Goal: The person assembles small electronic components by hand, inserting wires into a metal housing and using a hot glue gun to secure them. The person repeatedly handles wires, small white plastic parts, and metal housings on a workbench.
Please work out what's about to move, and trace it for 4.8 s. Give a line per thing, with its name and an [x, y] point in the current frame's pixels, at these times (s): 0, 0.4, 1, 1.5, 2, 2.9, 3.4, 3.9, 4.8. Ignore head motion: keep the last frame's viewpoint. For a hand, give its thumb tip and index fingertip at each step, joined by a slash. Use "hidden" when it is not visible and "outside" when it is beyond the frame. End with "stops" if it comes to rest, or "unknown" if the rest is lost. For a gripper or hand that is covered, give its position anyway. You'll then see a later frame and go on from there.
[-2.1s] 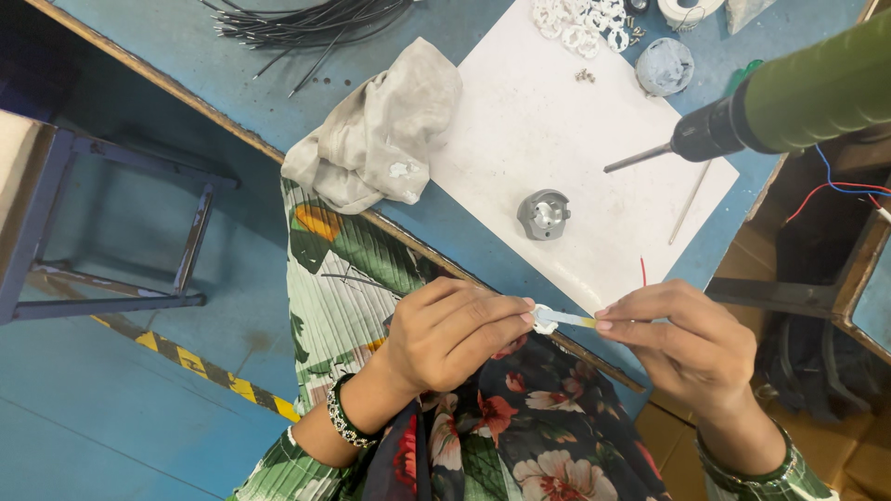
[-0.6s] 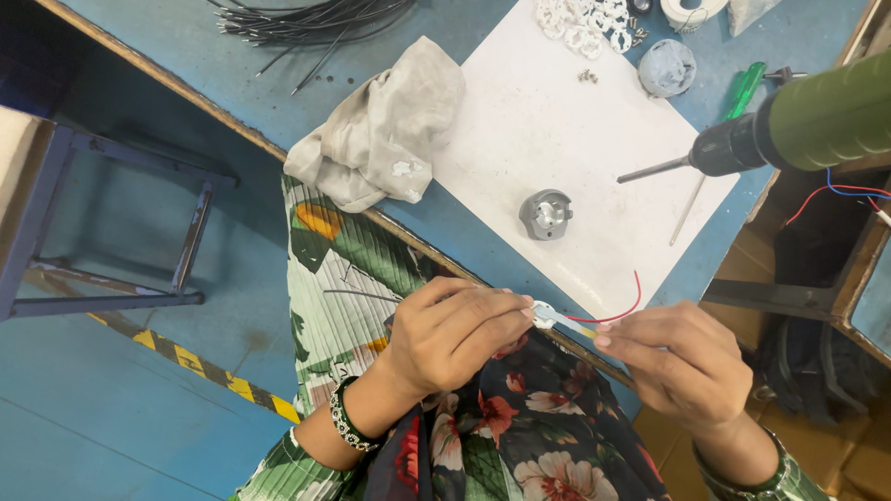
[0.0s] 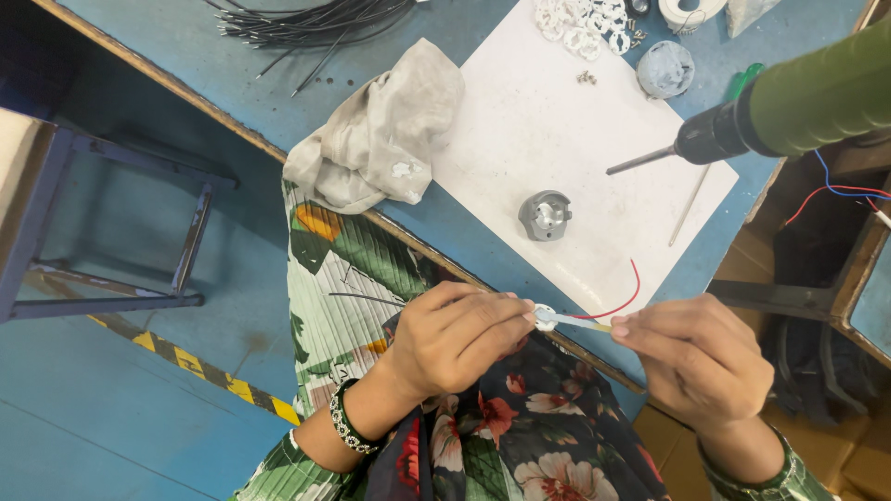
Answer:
white LED module with red and black wires: [544, 317] [548, 324] [524, 321] [513, 321] [534, 317] [543, 333] [484, 366] [445, 360] [452, 347]
thin paste applicator stick: [588, 324] [591, 323] hidden hidden hidden [679, 99] stops
left hand: [523, 325]/[526, 312] [521, 332]/[533, 316] [503, 331]/[505, 321] [498, 324]/[492, 321] [517, 326]/[514, 316] [528, 334]/[523, 320] [459, 358]/[454, 356] [433, 362]/[414, 355] [436, 352]/[420, 341]
right hand: [628, 321]/[626, 322] [628, 313]/[631, 313] [764, 178]/[769, 182] [708, 97]/[703, 92] [551, 336]/[565, 315] [550, 336]/[565, 325] [523, 251]/[511, 222] [442, 120]/[451, 113] [469, 173]/[423, 163]

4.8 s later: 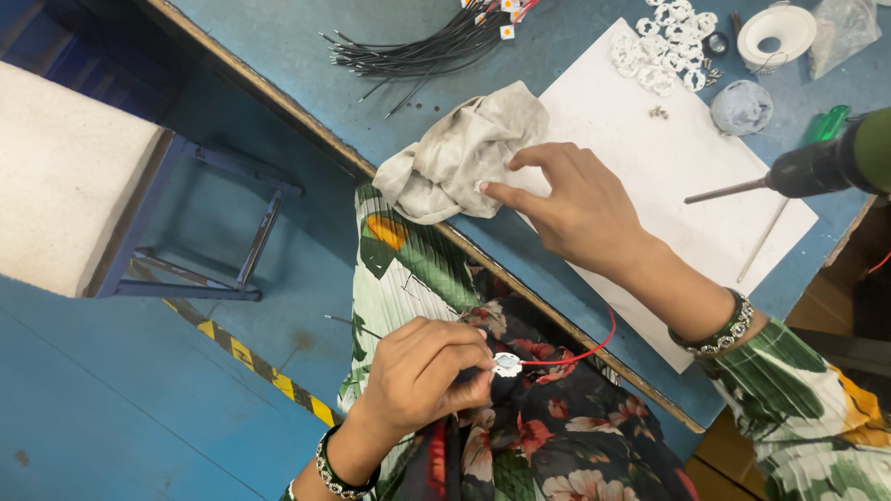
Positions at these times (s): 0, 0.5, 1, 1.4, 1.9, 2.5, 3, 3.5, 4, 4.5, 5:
white LED module with red and black wires: [507, 365] [504, 364] [501, 366] [503, 365] [506, 364] [541, 363] [559, 361] [561, 360] [566, 382] [579, 339] [597, 259]
left hand: [490, 367]/[478, 356] [487, 364]/[476, 355] [486, 366]/[472, 358] [485, 365]/[474, 356] [488, 360]/[479, 356] [519, 358]/[515, 353] [544, 366]/[536, 350] [547, 364]/[536, 347] [552, 385]/[544, 377] [558, 348]/[570, 340] [590, 257]/[592, 250]
right hand: [531, 200]/[489, 187] [537, 186]/[515, 164] [520, 129]/[525, 116] [518, 127]/[516, 119] [520, 168]/[537, 130] [571, 364]/[586, 349] [569, 358]/[587, 353] [571, 361]/[590, 351] [571, 380]/[600, 381] [595, 344]/[605, 335] [616, 270]/[621, 261]

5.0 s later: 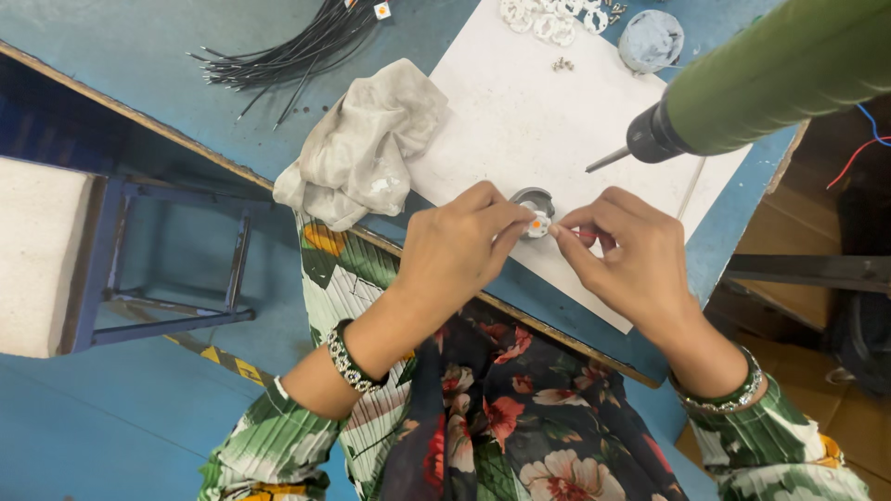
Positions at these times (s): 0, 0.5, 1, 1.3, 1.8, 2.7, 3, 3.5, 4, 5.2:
white LED module with red and black wires: [537, 224] [539, 209] hidden hidden hidden hidden hidden hidden hidden [518, 208]
left hand: [526, 225]/[526, 217] [515, 210]/[518, 205] [534, 203]/[534, 203] [541, 205]/[538, 202] [538, 210]/[540, 208] [530, 214]/[533, 210] [523, 214]/[529, 208] [513, 204]/[515, 201] [509, 205]/[512, 201] [495, 239]/[494, 232]
right hand: [561, 231]/[565, 221] [553, 217]/[563, 217] [556, 218]/[571, 213] [556, 221]/[571, 218] [565, 231]/[566, 220] [564, 225]/[574, 223] [564, 218]/[568, 210] [542, 216]/[547, 206] [543, 221]/[547, 216] [536, 213]/[542, 200]

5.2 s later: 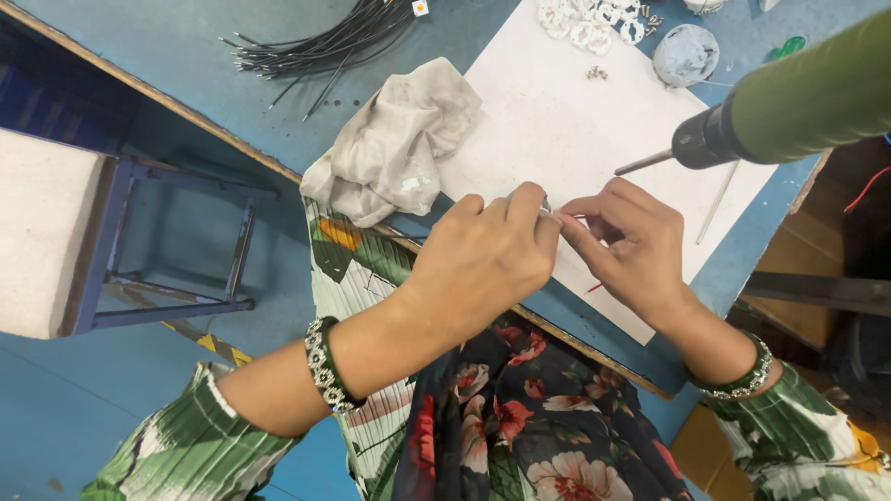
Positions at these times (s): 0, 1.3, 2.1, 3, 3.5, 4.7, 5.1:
white LED module with red and black wires: [544, 212] [536, 210] [537, 218] [529, 288] [522, 311] [519, 239] [518, 228]
left hand: [520, 242]/[520, 235] [507, 233]/[519, 216] [504, 247]/[516, 227] [512, 292]/[501, 277] [507, 324]/[498, 305] [503, 239]/[508, 225] [505, 225]/[516, 220]
right hand: [560, 218]/[567, 205] [568, 226]/[558, 215] [555, 233]/[559, 219] [541, 283]/[549, 278] [535, 304]/[542, 294] [538, 242]/[543, 244] [536, 235]/[550, 230]

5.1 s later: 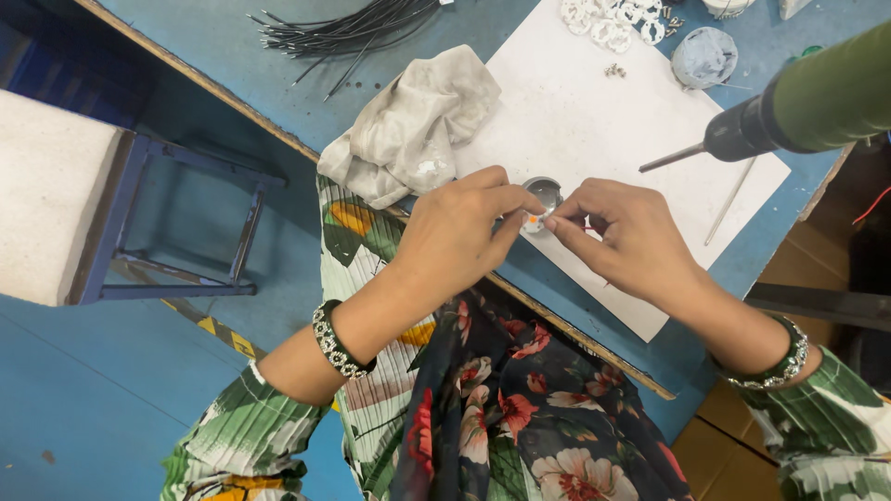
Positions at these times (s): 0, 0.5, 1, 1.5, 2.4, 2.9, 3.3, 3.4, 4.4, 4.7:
white LED module with red and black wires: [535, 218] [544, 200] hidden hidden hidden hidden hidden hidden hidden hidden
left hand: [523, 214]/[534, 209] [528, 190]/[535, 189] [542, 196]/[546, 190] [538, 202]/[541, 197] [536, 201]/[537, 199] [558, 196]/[559, 199] [563, 192]/[559, 196] [562, 193]/[559, 198] [562, 198]/[562, 204] [550, 202]/[556, 206]
right hand: [551, 227]/[564, 224] [556, 201]/[573, 202] [564, 210]/[578, 204] [581, 217]/[590, 213] [595, 227]/[554, 207] [594, 212]/[590, 205] [582, 207]/[600, 208] [586, 202]/[609, 204] [594, 211]/[624, 196] [705, 237]/[697, 219]

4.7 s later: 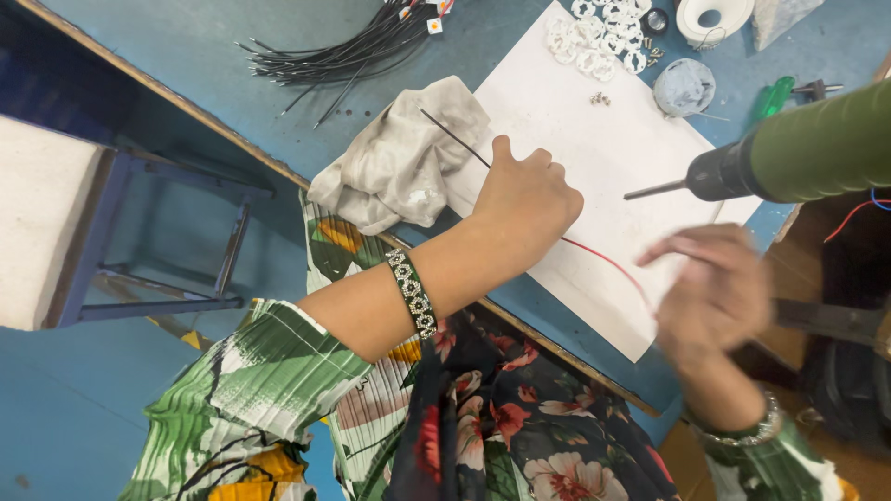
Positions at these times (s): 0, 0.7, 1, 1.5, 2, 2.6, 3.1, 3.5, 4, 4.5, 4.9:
left hand: [539, 217]/[545, 220] [537, 225]/[543, 220] [521, 244]/[520, 235] [519, 244]/[518, 242] [515, 248]/[519, 245] [504, 246]/[523, 242] [497, 256]/[515, 249] [505, 253]/[513, 248] [491, 252]/[521, 244] [488, 246]/[522, 229] [496, 273]/[518, 246]
right hand: [690, 254]/[682, 236] [525, 253]/[556, 194] [528, 251]/[550, 196] [528, 256]/[547, 196] [529, 253]/[541, 202] [526, 261]/[542, 203] [529, 265]/[530, 206] stops

